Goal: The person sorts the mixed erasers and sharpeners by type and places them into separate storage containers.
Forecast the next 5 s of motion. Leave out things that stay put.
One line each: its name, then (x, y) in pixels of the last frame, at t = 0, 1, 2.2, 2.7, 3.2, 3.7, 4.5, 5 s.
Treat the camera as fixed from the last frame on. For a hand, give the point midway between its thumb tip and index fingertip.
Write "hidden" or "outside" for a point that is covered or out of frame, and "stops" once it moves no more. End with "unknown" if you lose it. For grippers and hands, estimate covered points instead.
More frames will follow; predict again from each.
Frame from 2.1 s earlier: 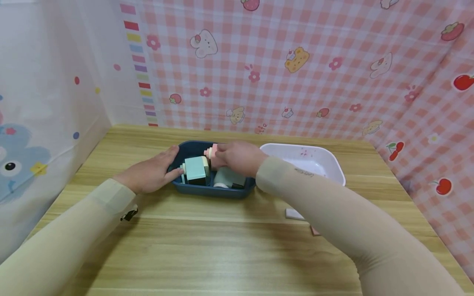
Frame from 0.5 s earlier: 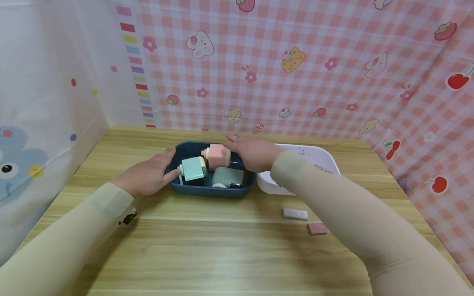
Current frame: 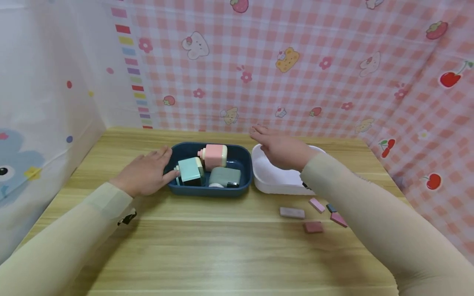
left hand: (179, 161) (257, 189) unknown
right hand: (252, 142) (290, 155) (285, 211) (281, 217) (280, 216) (278, 213) stops

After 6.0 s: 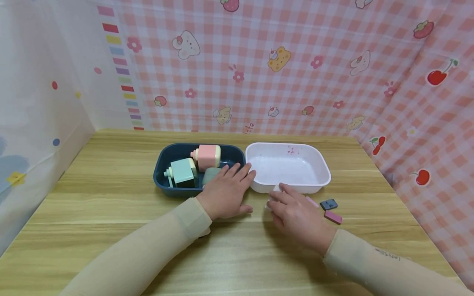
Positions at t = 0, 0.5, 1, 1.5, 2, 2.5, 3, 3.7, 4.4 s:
white eraser: (275, 192) (275, 180) (275, 170) (275, 157) (270, 151) (267, 155) (263, 158) (256, 168) (256, 168)
right hand: (267, 206) (269, 194) (271, 181) (271, 167) (268, 162) (267, 164) (265, 166) (265, 166) (282, 173)

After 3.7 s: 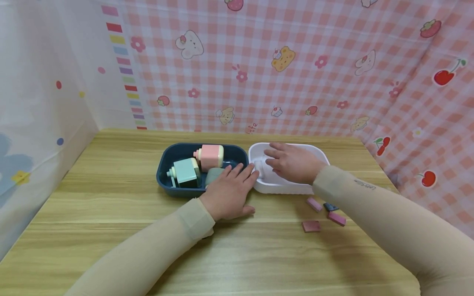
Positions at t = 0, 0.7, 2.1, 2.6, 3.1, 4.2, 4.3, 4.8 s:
salmon pink eraser: (311, 226) (311, 226) (304, 226) hidden hidden (302, 209) (302, 204) (305, 180)
right hand: (268, 166) (285, 173) (298, 228) (298, 226) (298, 224) (299, 207) (299, 202) (298, 188)

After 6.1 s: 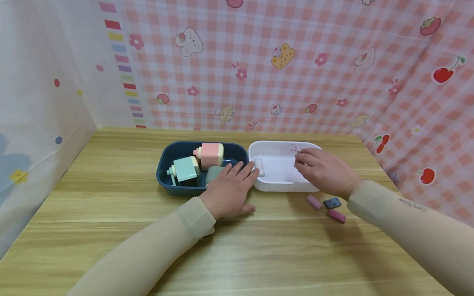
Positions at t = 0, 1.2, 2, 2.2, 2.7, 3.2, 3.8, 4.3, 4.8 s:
salmon pink eraser: (298, 158) hidden hidden hidden hidden (271, 167) (275, 169) stops
right hand: (296, 165) (278, 157) (272, 159) (271, 159) (268, 161) (268, 162) (269, 162) (274, 163) (286, 164)

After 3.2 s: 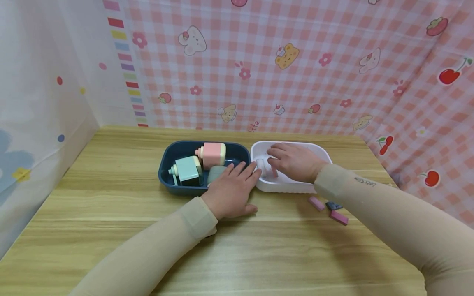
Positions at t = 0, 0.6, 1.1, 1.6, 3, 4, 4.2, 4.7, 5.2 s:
right hand: (271, 162) (271, 162) (277, 164) (289, 165) (327, 190) (325, 209) (325, 209) (324, 207) (327, 203)

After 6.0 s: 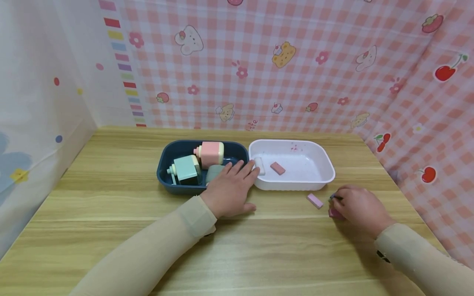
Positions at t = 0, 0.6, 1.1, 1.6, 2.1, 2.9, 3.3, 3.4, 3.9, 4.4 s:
dark blue eraser: (334, 197) (339, 187) (339, 177) (333, 160) (317, 152) (301, 146) (290, 143) (287, 143) (276, 145) (271, 148)
right hand: (327, 198) (333, 190) (334, 178) (328, 165) (313, 160) (297, 154) (286, 151) (283, 151) (273, 151) (268, 158)

